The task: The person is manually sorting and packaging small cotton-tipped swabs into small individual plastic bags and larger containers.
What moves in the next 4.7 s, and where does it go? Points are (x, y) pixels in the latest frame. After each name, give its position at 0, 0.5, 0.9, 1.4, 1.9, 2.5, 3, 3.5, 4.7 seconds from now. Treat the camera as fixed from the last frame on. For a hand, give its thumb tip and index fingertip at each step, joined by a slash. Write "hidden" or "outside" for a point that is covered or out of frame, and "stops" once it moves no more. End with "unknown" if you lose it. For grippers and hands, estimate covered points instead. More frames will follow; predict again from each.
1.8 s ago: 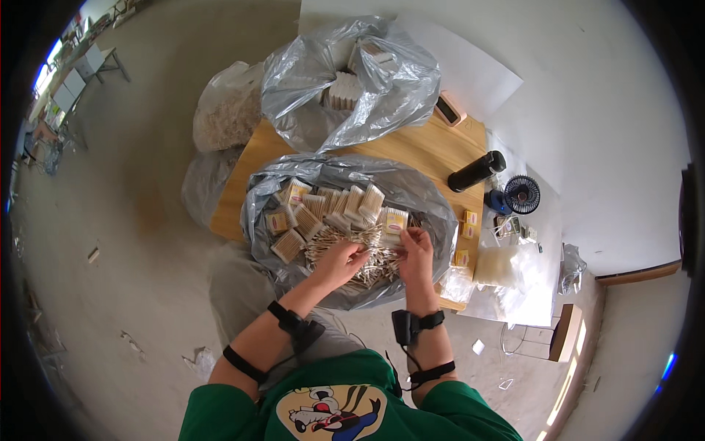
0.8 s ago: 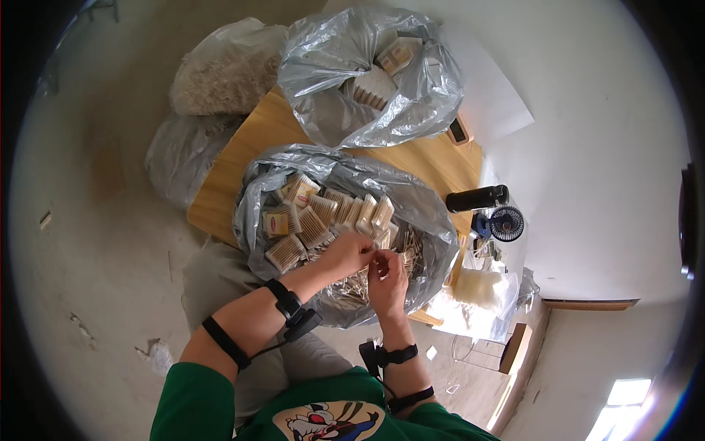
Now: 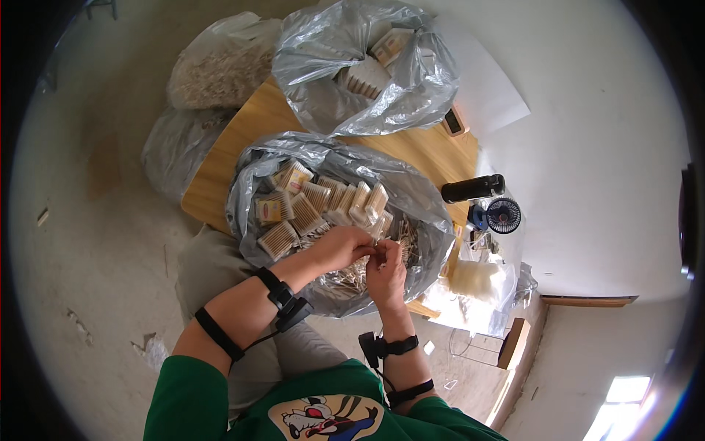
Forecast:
small clear plastic bag: (380, 228) (379, 230) (376, 230) (371, 234) (382, 234) (373, 241) (379, 249) (374, 244) (374, 237)
bunch of cotton swabs: (381, 226) (380, 226) (377, 226) (370, 231) (386, 237) (373, 246) (378, 253) (372, 247) (377, 241)
left hand: (372, 254)/(368, 247) (370, 256)/(368, 250) (371, 255)/(367, 251) (378, 264)/(370, 257) (377, 241)/(370, 230) (375, 247)/(367, 236) (375, 234)/(366, 232) (373, 227)/(366, 225) (367, 225)/(359, 224)
right hand: (374, 255)/(381, 244) (383, 253)/(394, 242) (377, 256)/(388, 240) (392, 253)/(396, 245) (396, 249)/(399, 240) (380, 245)/(383, 241) (401, 236)/(392, 237) (400, 232)/(394, 233) (403, 234)/(391, 239)

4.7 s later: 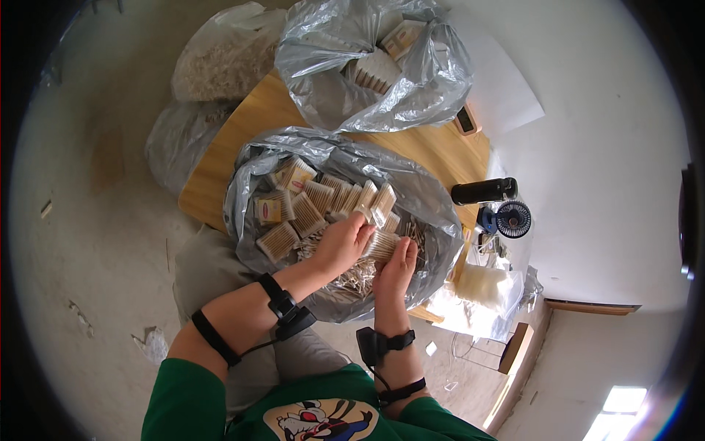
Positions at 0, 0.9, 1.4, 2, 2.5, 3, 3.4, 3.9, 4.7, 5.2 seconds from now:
small clear plastic bag: (379, 240) (375, 242) (368, 236) (364, 225) (361, 221) (359, 225) (377, 250) (371, 262) (435, 295) hidden
bunch of cotton swabs: (382, 246) (379, 248) (407, 258) (406, 249) stops
yellow label card: hidden hidden hidden hidden (441, 263) (455, 267) (469, 271) (469, 271) (469, 271) hidden
left hand: (372, 228)/(364, 227) (369, 226)/(363, 224) (363, 212)/(348, 215) (360, 206)/(345, 211) (348, 204)/(342, 202) (341, 207)/(339, 209) (365, 229)/(362, 232) (359, 236)/(353, 237) (348, 214)/(345, 211) (354, 223)/(353, 210)
right hand: (410, 238)/(397, 243) (403, 240)/(390, 248) (434, 253)/(423, 258) (372, 260)/(382, 243) (436, 265)/(437, 254) (450, 269)/(449, 265) (447, 271)/(451, 270) (391, 271)/(395, 271) (436, 296)/(449, 291) (426, 293)/(440, 284)

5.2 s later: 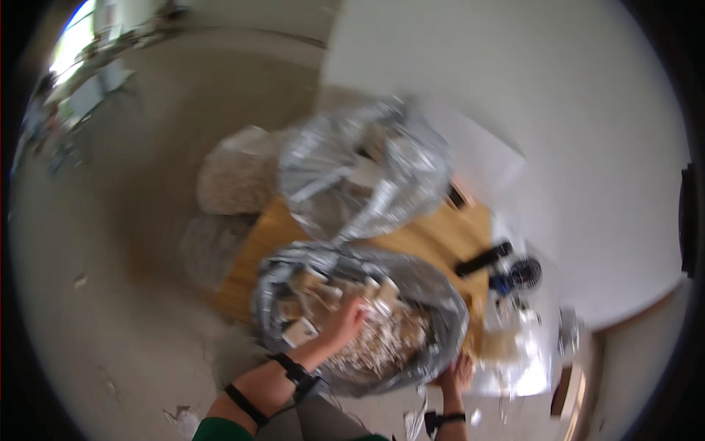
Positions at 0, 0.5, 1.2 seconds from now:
right hand: (449, 364)/(462, 353) (396, 315)/(398, 292) (400, 303)/(398, 289)

